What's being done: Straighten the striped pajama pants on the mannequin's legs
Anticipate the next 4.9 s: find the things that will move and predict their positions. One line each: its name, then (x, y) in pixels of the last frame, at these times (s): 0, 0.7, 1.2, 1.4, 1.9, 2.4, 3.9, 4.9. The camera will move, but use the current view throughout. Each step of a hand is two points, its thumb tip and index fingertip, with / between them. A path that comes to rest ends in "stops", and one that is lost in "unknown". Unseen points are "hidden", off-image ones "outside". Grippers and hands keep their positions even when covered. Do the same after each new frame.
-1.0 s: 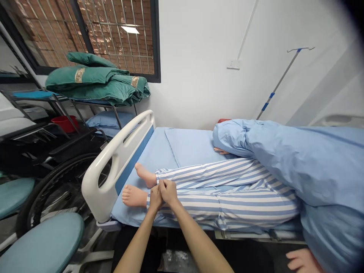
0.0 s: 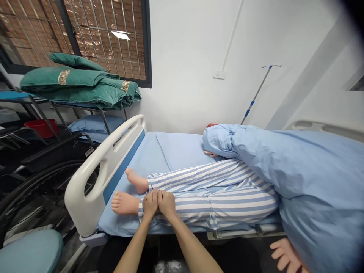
left hand: (156, 191)/(159, 193) (160, 193)/(161, 197) (161, 188)/(163, 197) (165, 186)/(167, 194) (167, 190)/(168, 197) (170, 186)/(171, 194) (177, 187)/(178, 193) (183, 184)/(183, 192)
right hand: (161, 188)/(159, 197) (166, 187)/(161, 197) (167, 190)/(164, 199) (171, 187)/(166, 197) (174, 183)/(171, 193) (175, 187)/(172, 196) (180, 186)/(178, 195) (187, 184)/(182, 192)

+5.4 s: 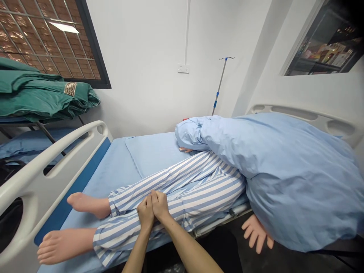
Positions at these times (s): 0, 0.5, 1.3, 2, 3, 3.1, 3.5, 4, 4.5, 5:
left hand: (151, 196)/(153, 206) (153, 192)/(152, 204) (160, 196)/(159, 206) (166, 194)/(166, 204) (174, 193)/(173, 204) (174, 194)/(172, 204) (184, 183)/(184, 193) (188, 190)/(186, 199) (198, 185)/(198, 194) (199, 187)/(198, 196)
right hand: (154, 191)/(151, 203) (159, 193)/(157, 205) (165, 191)/(164, 202) (172, 183)/(172, 193) (178, 184)/(176, 194) (181, 184)/(179, 195) (188, 183)/(185, 192) (195, 181)/(194, 191) (201, 182)/(197, 191) (206, 180)/(204, 190)

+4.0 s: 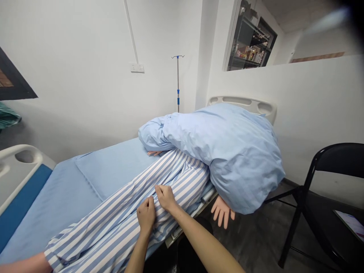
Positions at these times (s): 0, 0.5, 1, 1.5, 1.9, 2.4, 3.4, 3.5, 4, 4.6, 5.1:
blue and white striped pajama pants: (143, 206) (146, 204) (146, 204) (148, 203) (148, 200) (151, 199) (156, 197) (153, 196) (157, 193) (158, 194) (153, 199)
left hand: (152, 199)/(151, 210) (161, 191)/(163, 199) (164, 192)/(164, 202) (169, 184)/(170, 193) (170, 185)/(171, 195) (176, 179)/(178, 187) (180, 174)/(181, 183) (180, 175)/(181, 184) (183, 177)/(182, 185) (186, 171)/(188, 178) (171, 180)/(169, 191)
right hand: (157, 188)/(158, 199) (164, 186)/(163, 197) (169, 183)/(169, 193) (172, 183)/(170, 192) (175, 177)/(174, 186) (178, 176)/(175, 184) (182, 172)/(178, 179) (181, 172)/(178, 179) (187, 165)/(186, 172) stops

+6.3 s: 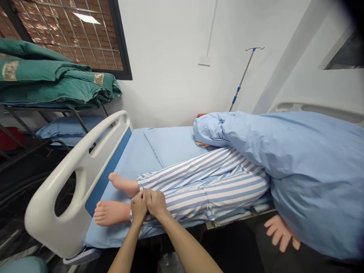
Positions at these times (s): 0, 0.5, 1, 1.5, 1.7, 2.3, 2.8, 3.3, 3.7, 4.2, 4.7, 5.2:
left hand: (146, 190)/(147, 197) (149, 191)/(151, 197) (147, 190)/(149, 197) (151, 193)/(153, 196) (152, 192)/(154, 198) (159, 188)/(161, 196) (161, 189)/(161, 197) (167, 185)/(168, 192) (167, 185)/(168, 194) (175, 183)/(177, 190) (176, 184)/(178, 191) (181, 183)/(182, 191)
right hand: (148, 189)/(146, 197) (152, 187)/(148, 195) (152, 190)/(148, 198) (156, 185)/(151, 196) (160, 185)/(156, 195) (163, 187)/(159, 195) (165, 186)/(163, 194) (170, 182)/(165, 191) (174, 182)/(170, 190) (178, 180)/(172, 189) (180, 182)/(175, 191) (184, 180)/(179, 189)

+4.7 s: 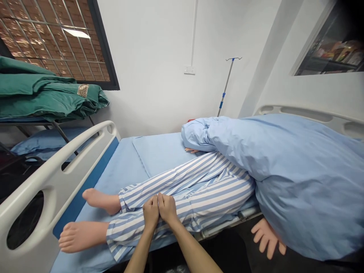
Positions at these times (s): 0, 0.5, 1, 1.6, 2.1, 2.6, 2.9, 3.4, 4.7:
left hand: (157, 195)/(159, 202) (162, 193)/(163, 202) (165, 191)/(164, 201) (173, 191)/(173, 201) (178, 186)/(178, 196) (182, 189)/(182, 199) (186, 186)/(185, 196) (195, 190)/(197, 197) (202, 185)/(204, 193)
right hand: (160, 192)/(157, 202) (165, 190)/(160, 201) (172, 187)/(169, 199) (179, 183)/(176, 194) (182, 187)/(178, 196) (190, 181)/(187, 192) (194, 183)/(193, 193) (199, 179)/(199, 189) (206, 181)/(203, 190)

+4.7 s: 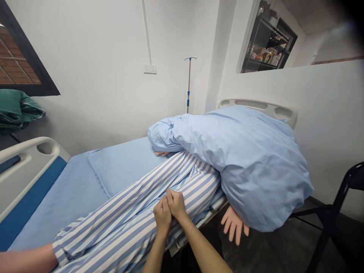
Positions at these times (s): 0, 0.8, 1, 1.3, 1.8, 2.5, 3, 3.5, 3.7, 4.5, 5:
left hand: (166, 196)/(170, 204) (170, 193)/(173, 202) (172, 189)/(174, 199) (173, 187)/(176, 196) (176, 189)/(178, 198) (179, 185)/(181, 195) (184, 179)/(185, 188) (185, 180)/(188, 188) (185, 180)/(188, 188) (189, 175)/(192, 182) (189, 171)/(194, 177)
right hand: (169, 189)/(168, 200) (173, 187)/(172, 197) (175, 187)/(174, 197) (177, 186)/(177, 195) (179, 184)/(181, 194) (182, 181)/(183, 191) (188, 178)/(186, 186) (189, 173)/(191, 182) (190, 173)/(192, 182) (192, 171)/(194, 179) (194, 171)/(193, 179)

